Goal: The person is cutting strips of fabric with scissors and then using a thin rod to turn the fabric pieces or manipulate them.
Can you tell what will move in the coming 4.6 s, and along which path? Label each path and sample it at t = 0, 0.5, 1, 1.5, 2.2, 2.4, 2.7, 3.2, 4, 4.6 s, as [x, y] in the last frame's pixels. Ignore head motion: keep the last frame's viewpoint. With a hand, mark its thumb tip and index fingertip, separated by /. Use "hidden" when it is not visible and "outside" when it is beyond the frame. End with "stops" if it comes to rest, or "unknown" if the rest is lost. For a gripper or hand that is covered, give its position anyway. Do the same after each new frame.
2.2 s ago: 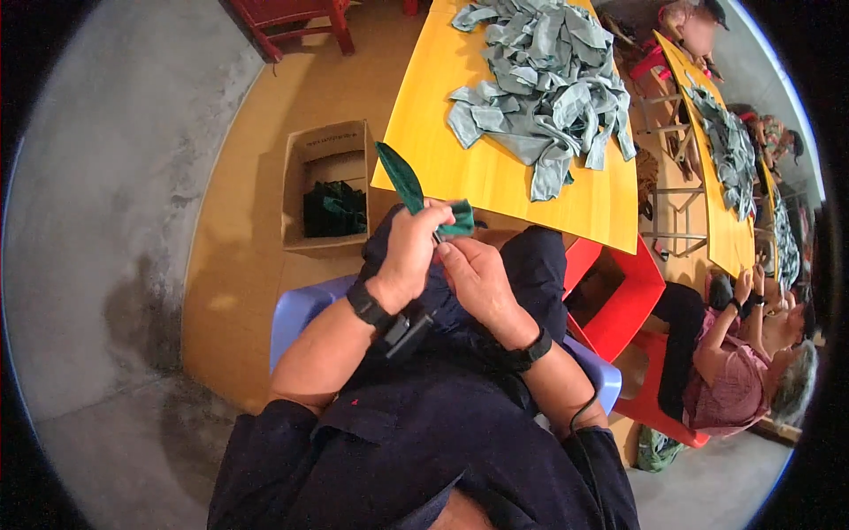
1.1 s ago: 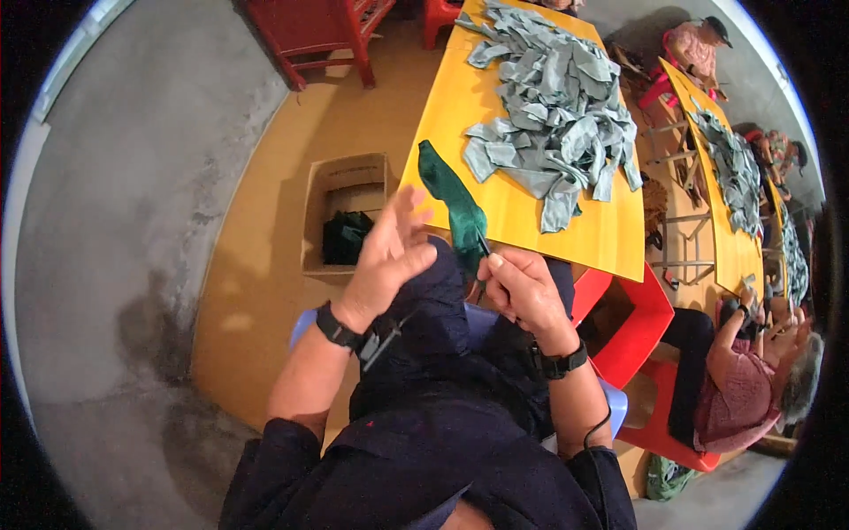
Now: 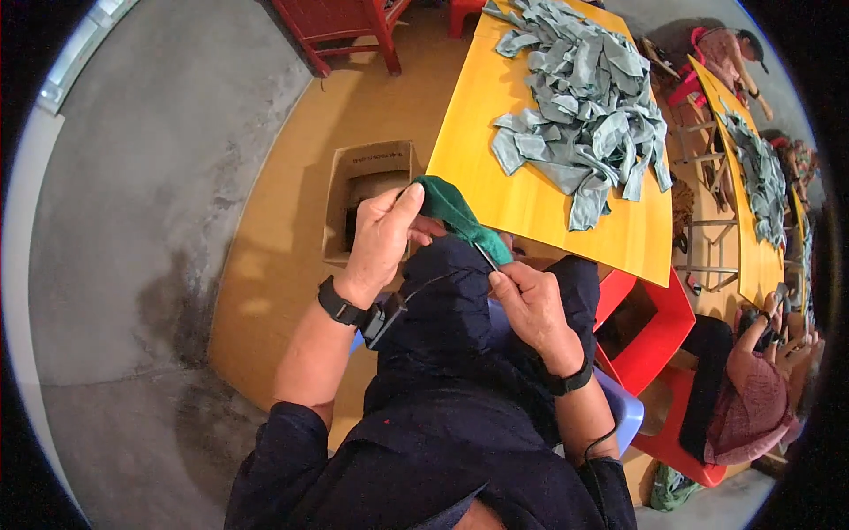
dark green fabric piece: [458, 215] [452, 223] [478, 248] [443, 222] [445, 225] [450, 228] [452, 231] [450, 232] [444, 248] [447, 270]
thin black rod: [484, 256] [488, 262] [451, 210] [493, 275] [487, 273] [483, 262] [494, 263] [490, 266] [483, 281] [486, 292]
left hand: [417, 184]/[439, 201] [425, 207]/[435, 227] [468, 231]/[476, 247] [408, 199]/[415, 203] [422, 222]/[432, 213] [425, 226]/[436, 214] [435, 233]/[448, 220] [422, 215]/[443, 221] [416, 250]/[428, 194] [411, 240]/[419, 227]
right hand: [494, 278]/[496, 279] [498, 278]/[502, 271] [498, 264]/[501, 259] [497, 287]/[497, 275] [491, 283]/[493, 277] [492, 282]/[496, 278] [500, 273]/[502, 270] [494, 277]/[498, 273] [496, 296]/[489, 300] [494, 306]/[491, 304]

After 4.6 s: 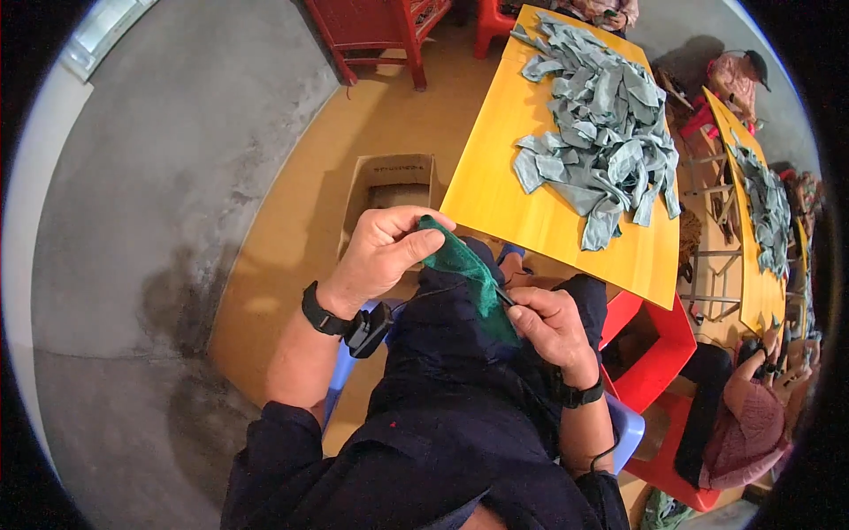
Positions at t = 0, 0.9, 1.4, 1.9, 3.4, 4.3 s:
dark green fabric piece: [471, 272] [474, 270] [469, 266] [468, 252] [487, 213] [499, 202]
thin black rod: [504, 297] [510, 300] [490, 305] [500, 290] [519, 263] [524, 243]
left hand: [443, 239]/[449, 229] [443, 212]/[450, 236] [441, 217]/[463, 225] [439, 203]/[456, 198] [460, 155]/[476, 149] [481, 158]/[493, 170]
right hand: [512, 310]/[508, 309] [511, 310]/[510, 308] [497, 310]/[484, 323] [504, 304]/[500, 312] [525, 279]/[521, 288] [526, 253]/[520, 270]

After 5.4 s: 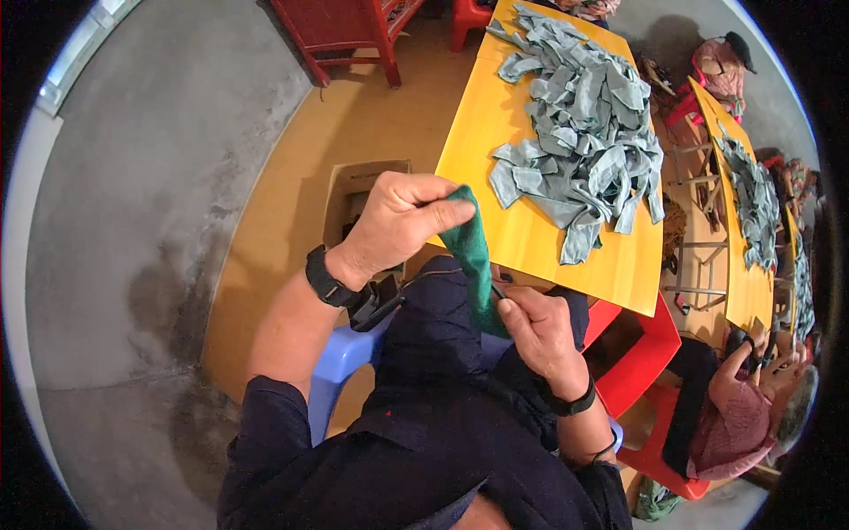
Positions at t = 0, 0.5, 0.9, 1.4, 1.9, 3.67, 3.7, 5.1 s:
dark green fabric piece: [472, 252] [467, 227] [469, 248] [460, 232] [435, 232] hidden hidden hidden
thin black rod: [497, 290] [501, 277] [505, 281] [494, 269] [560, 219] [516, 175] [508, 172] [529, 205]
left hand: [468, 208]/[470, 213] [452, 182]/[458, 188] [461, 219]/[437, 238] [450, 192]/[459, 206] [435, 186]/[425, 206] [477, 270]/[479, 268] [484, 279]/[484, 277] [489, 224]/[492, 235]
right hand: [502, 305]/[505, 306] [507, 295]/[509, 299] [504, 289]/[505, 292] [498, 280]/[498, 289] [501, 284]/[504, 272] [527, 214]/[534, 216] [519, 208]/[527, 209] [514, 234]/[511, 239]

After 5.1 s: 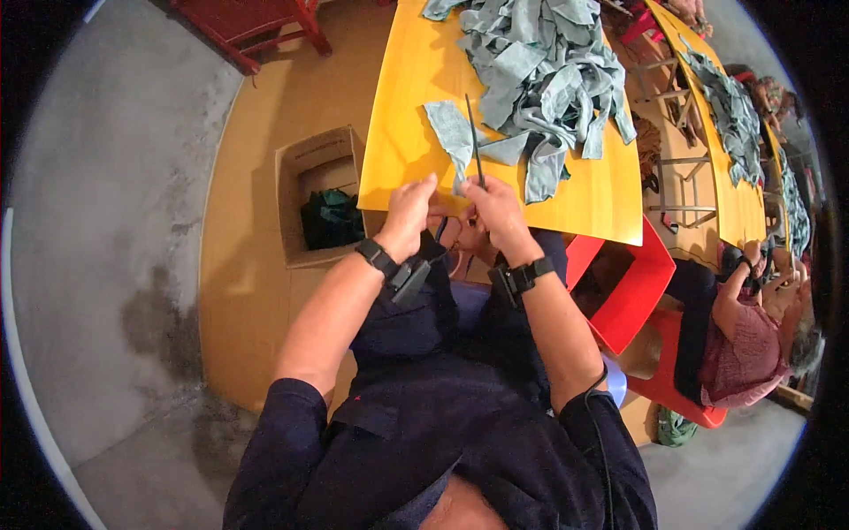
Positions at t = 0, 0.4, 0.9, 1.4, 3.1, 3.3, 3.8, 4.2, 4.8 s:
thin black rod: [475, 146] [448, 179] [469, 182] [429, 181] [417, 167] [427, 162] [418, 168] [426, 163] [414, 169]
gray-green fabric piece: [454, 139] [442, 163] [437, 174] [432, 172] [429, 168] [430, 168] [420, 168] [422, 172] [426, 174]
left hand: [434, 176]/[441, 187] [441, 196]/[448, 204] [432, 194]/[442, 200] [428, 206]/[431, 223] [408, 209]/[413, 212] [406, 209]/[411, 211] [414, 214]/[418, 216] [411, 217]/[413, 217] [406, 220]/[408, 215]
right hand: [464, 181]/[462, 187] [444, 220]/[446, 225] [446, 214]/[452, 215] [432, 223]/[436, 217] [421, 209]/[425, 211] [423, 207]/[427, 210] [423, 212]/[422, 211] [423, 213]/[429, 216] [418, 221]/[424, 220]

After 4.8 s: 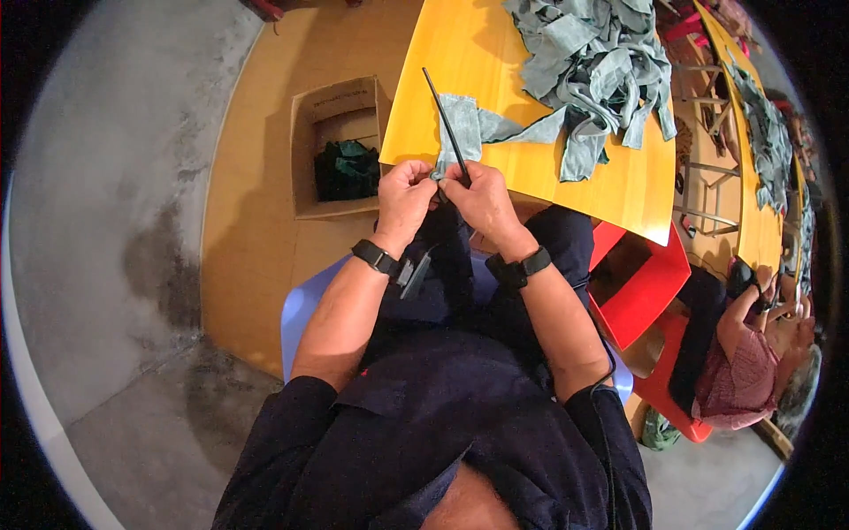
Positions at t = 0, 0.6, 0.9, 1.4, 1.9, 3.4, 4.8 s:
thin black rod: [447, 127] [445, 127] [472, 140] [493, 218] [493, 219] [469, 259] [478, 277]
gray-green fabric piece: [459, 134] [458, 133] [463, 135] [468, 134] [469, 135] [467, 173] [494, 207]
left hand: [432, 180]/[435, 175] [432, 174]/[435, 177] [456, 168]/[456, 168] [469, 175]/[476, 171] [466, 172]/[478, 174] [470, 209]/[478, 218] [487, 204]/[500, 201]
right hand: [446, 183]/[452, 182] [448, 179]/[454, 181] [487, 188]/[485, 194] [512, 256]/[517, 263] [509, 255]/[512, 263] [485, 203]/[476, 215] [496, 223]/[489, 227]

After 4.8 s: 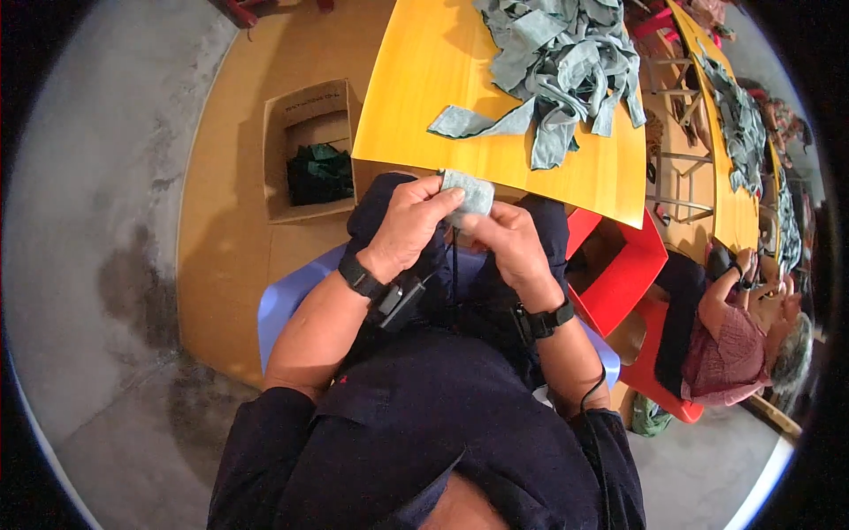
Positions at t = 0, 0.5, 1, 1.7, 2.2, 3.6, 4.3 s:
thin black rod: [455, 265] [460, 266] [458, 269] [461, 274] [452, 243] [463, 217] [483, 197]
gray-green fabric piece: [467, 195] [485, 182] [482, 195] [480, 216] [454, 191] [431, 151] [459, 156]
left hand: [460, 191]/[473, 188] [471, 212]/[478, 213] [468, 201]/[467, 214] [475, 215]/[479, 211] [447, 169]/[457, 182] [464, 179]/[474, 199] [466, 216]/[463, 221]
right hand: [470, 210]/[463, 215] [493, 188]/[485, 178] [482, 203]/[478, 188] [479, 228]/[472, 223] [454, 264]/[451, 277] [468, 224]/[460, 246] [489, 203]/[482, 229]

